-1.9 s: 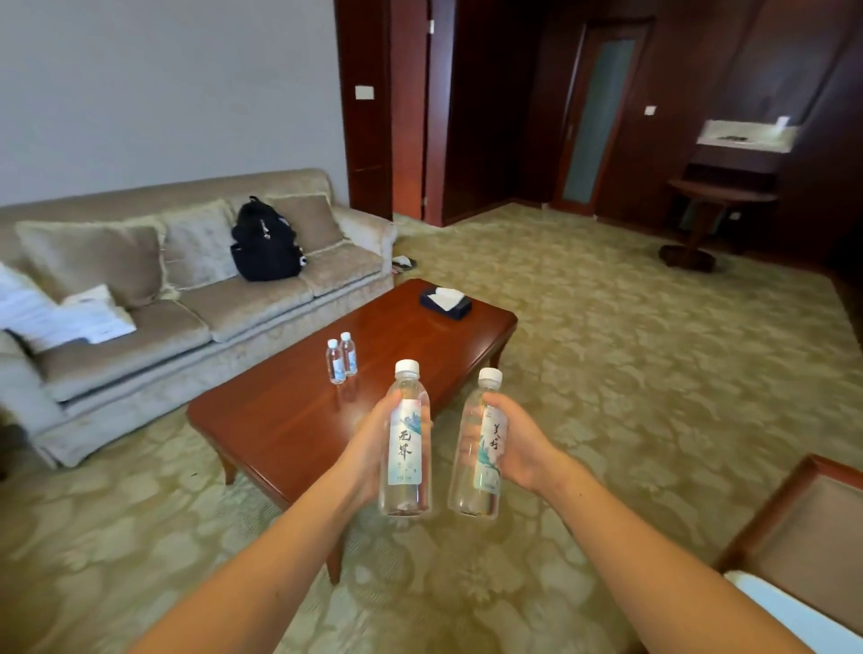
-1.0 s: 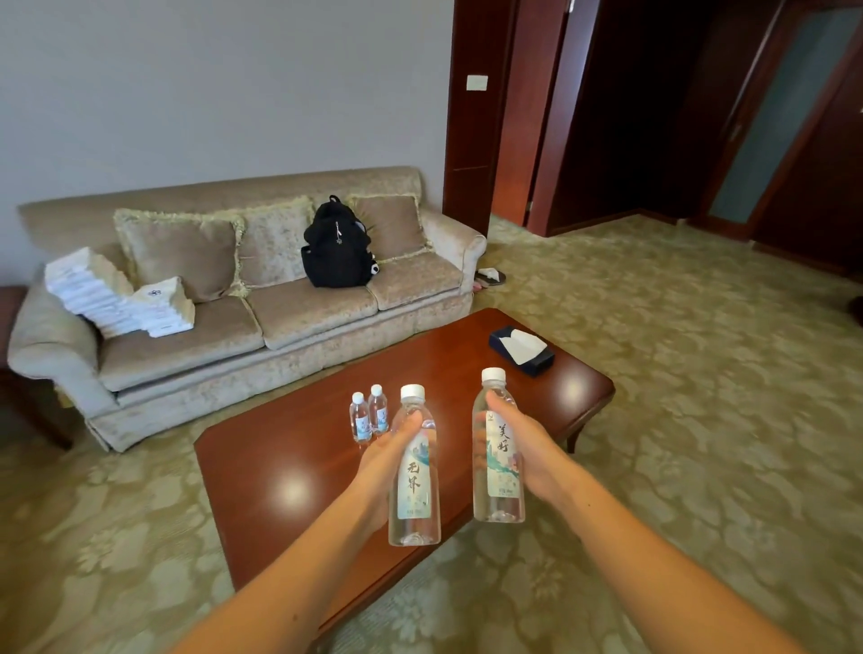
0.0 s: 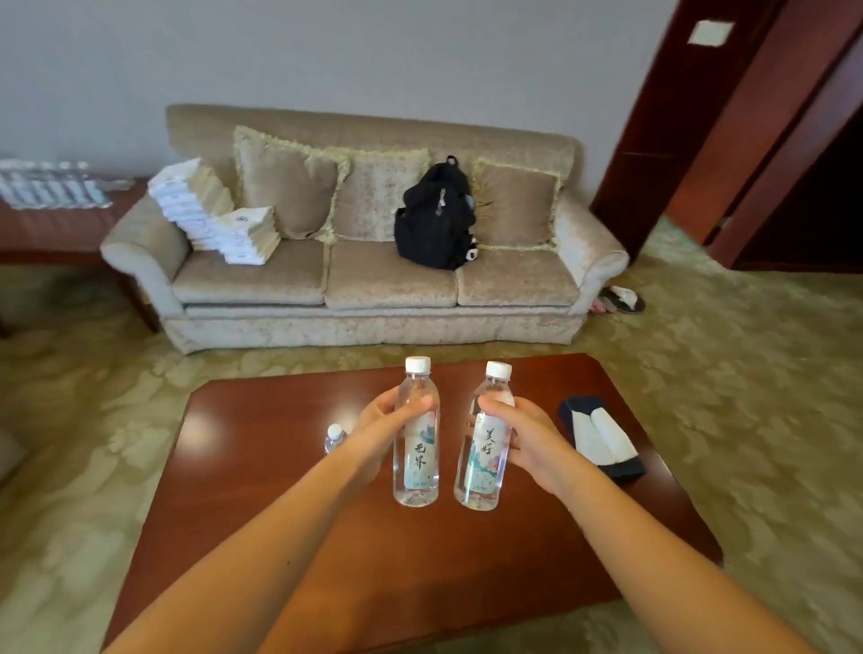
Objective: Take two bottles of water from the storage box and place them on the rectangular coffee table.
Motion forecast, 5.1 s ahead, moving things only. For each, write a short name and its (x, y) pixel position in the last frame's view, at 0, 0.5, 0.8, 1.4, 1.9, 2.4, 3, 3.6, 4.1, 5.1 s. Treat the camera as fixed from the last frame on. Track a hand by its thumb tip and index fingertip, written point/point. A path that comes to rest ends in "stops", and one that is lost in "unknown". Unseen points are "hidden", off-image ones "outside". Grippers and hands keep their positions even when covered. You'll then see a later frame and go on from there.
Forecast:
clear water bottle with white cap: (417, 436) (442, 451) (427, 459) (412, 461) (409, 456) (407, 453) (405, 444) (396, 445) (389, 439) (387, 442)
clear water bottle with white cap: (485, 438) (482, 446) (459, 455) (448, 457) (441, 453) (436, 453) (434, 442) (420, 440) (413, 437) (411, 436)
left hand: (433, 404)/(433, 395) (455, 437)/(441, 417) (436, 453)/(430, 432) (420, 457)/(419, 442) (416, 451)/(414, 433) (418, 454)/(405, 430) (409, 483)/(401, 463) (400, 487)/(402, 459) (398, 483)/(387, 456) (404, 497)/(391, 477)
right hand: (475, 404)/(478, 404) (473, 430)/(475, 421) (453, 445)/(455, 435) (439, 451)/(443, 439) (432, 448)/(436, 437) (429, 450)/(432, 436) (434, 468)/(440, 441) (419, 464)/(423, 440) (413, 460)/(417, 436) (421, 494)/(425, 463)

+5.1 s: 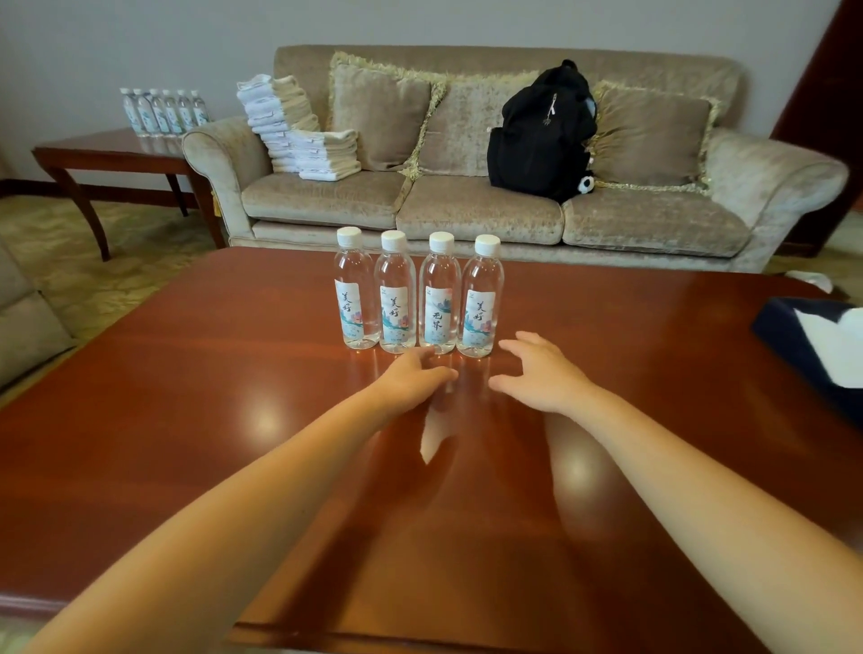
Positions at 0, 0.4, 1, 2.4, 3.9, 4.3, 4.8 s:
left hand: (455, 377)/(438, 355) (465, 411)/(439, 351) outside/(210, 5) unknown
right hand: (487, 377)/(499, 337) (492, 404)/(502, 345) outside/(396, 0) unknown

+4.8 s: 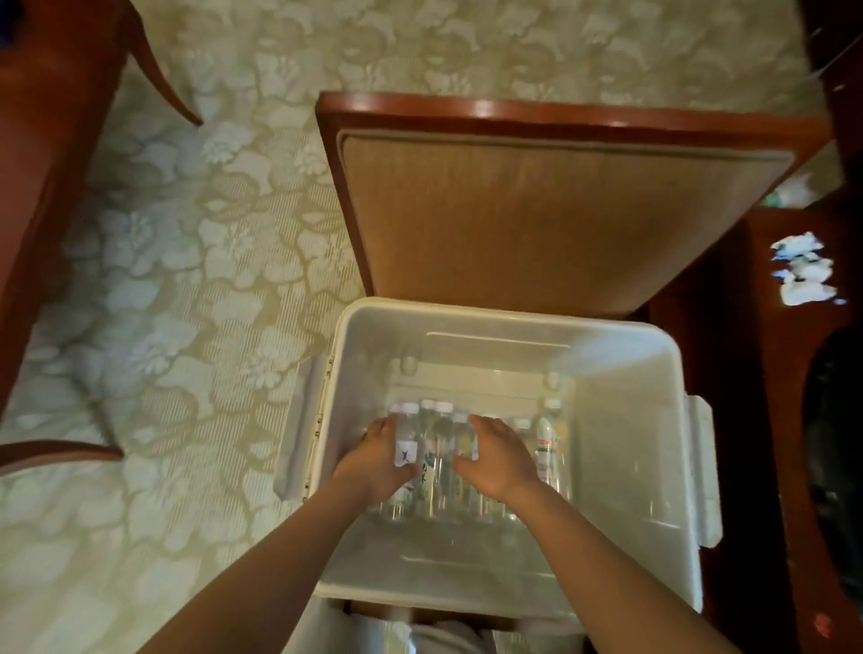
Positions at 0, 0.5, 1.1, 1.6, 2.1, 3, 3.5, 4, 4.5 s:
clear water bottle with white cap: (403, 458) (405, 456) (407, 462) (423, 472) (401, 476) outside hidden outside outside
clear water bottle with white cap: (457, 465) (440, 454) (443, 459) (467, 475) (469, 495) hidden hidden outside outside
left hand: (418, 464)/(395, 414) (416, 470)/(394, 416) (424, 474)/(404, 442) (437, 474)/(415, 433) (419, 465)/(396, 417) outside unknown
right hand: (455, 456)/(470, 414) (428, 449)/(454, 420) (430, 455)/(447, 424) (459, 453)/(459, 426) (467, 453)/(441, 435) outside unknown

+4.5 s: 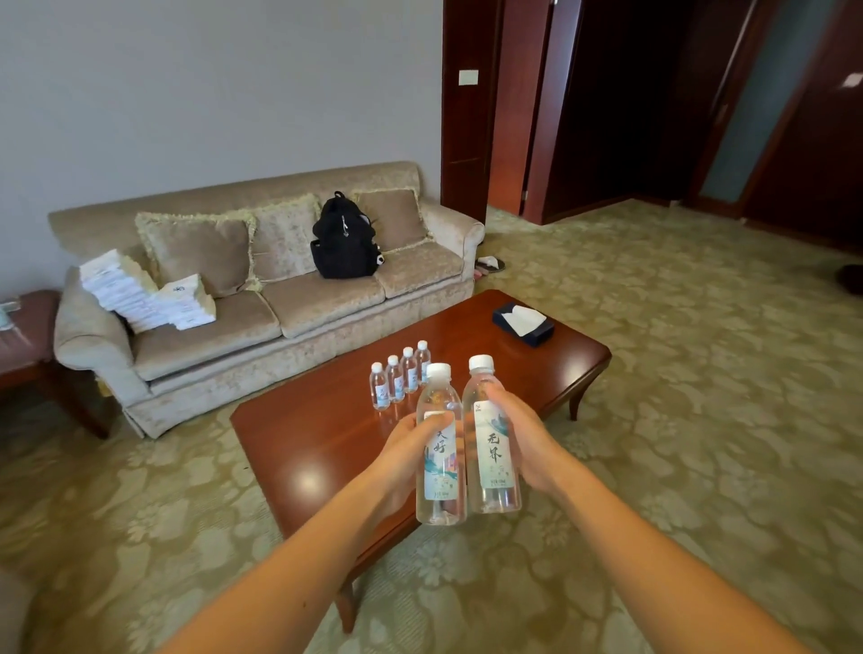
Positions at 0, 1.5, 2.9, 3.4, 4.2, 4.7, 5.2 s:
clear water bottle with white cap: (440, 446) (498, 278) (465, 362) (462, 363) (454, 361) (441, 358) (435, 357)
clear water bottle with white cap: (491, 438) (516, 261) (486, 357) (483, 357) (472, 354) (459, 352) (452, 351)
left hand: (455, 419)/(454, 422) (508, 272)/(491, 266) (479, 360)/(464, 349) (476, 373)/(461, 363) (471, 373)/(453, 365) (458, 370)/(441, 363) (454, 371)/(437, 362)
right hand: (481, 388)/(466, 394) (509, 256)/(502, 251) (486, 355)/(477, 345) (489, 369)/(481, 355) (478, 373)/(473, 354) (466, 370)/(460, 352) (459, 369)/(454, 350)

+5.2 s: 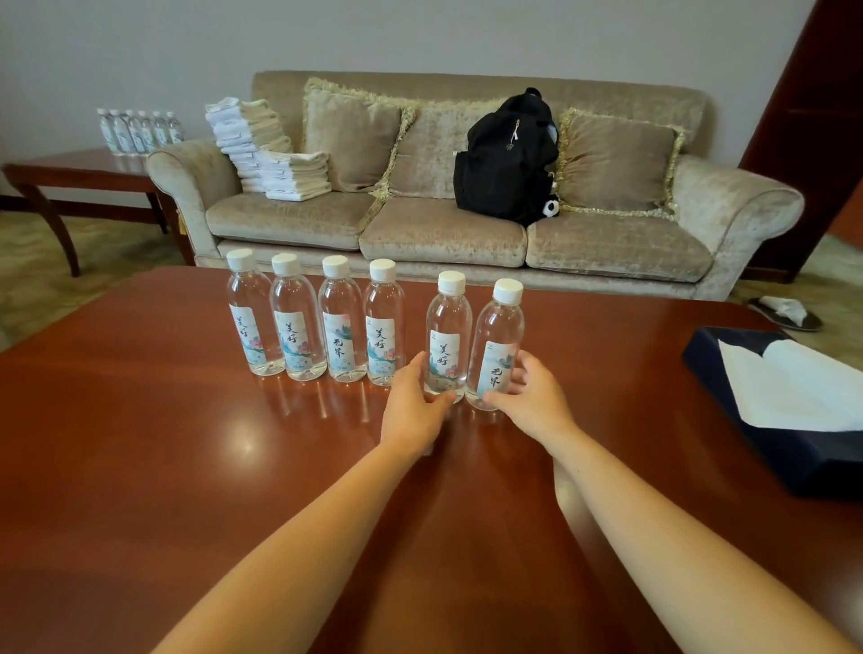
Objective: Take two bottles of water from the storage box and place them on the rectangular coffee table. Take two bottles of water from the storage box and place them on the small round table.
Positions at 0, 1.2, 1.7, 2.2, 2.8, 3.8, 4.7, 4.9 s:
clear water bottle with white cap: (446, 340) (428, 328) (427, 326) (428, 327) (428, 327) (428, 327) hidden hidden
clear water bottle with white cap: (495, 348) (473, 331) (473, 327) (473, 329) (473, 329) (473, 329) hidden hidden
left hand: (456, 393)/(431, 349) (446, 397)/(423, 350) (446, 399)/(428, 350) (441, 431)/(420, 382) (443, 486)/(411, 399) unknown
right hand: (484, 399)/(506, 352) (463, 373)/(484, 347) (466, 368)/(482, 342) (461, 439)/(474, 373) (472, 483)/(475, 383) unknown

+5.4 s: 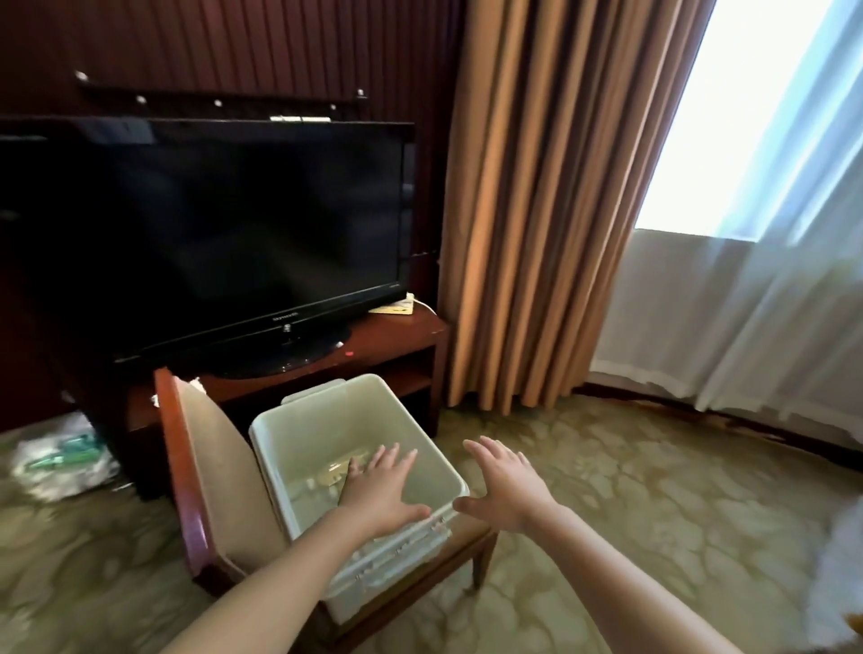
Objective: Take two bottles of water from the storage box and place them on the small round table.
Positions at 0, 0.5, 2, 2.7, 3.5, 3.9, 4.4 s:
clear water bottle with white cap: hidden hidden (358, 471) (360, 468) (347, 451) (360, 431) (395, 456)
clear water bottle with white cap: hidden hidden (344, 461) (346, 468) (349, 440) (355, 418) (381, 427)
left hand: (433, 506)/(413, 441) (371, 438)/(344, 403) (346, 470)/(320, 490) (354, 464)/(330, 497) (338, 450)/(316, 474) (336, 423)/(332, 447) (353, 446)/(332, 464)
right hand: (453, 501)/(466, 434) (385, 421)/(390, 379) (336, 469)/(319, 466) (334, 479)/(316, 477) (328, 441)/(323, 449) (329, 418)/(331, 437) (350, 434)/(330, 471)

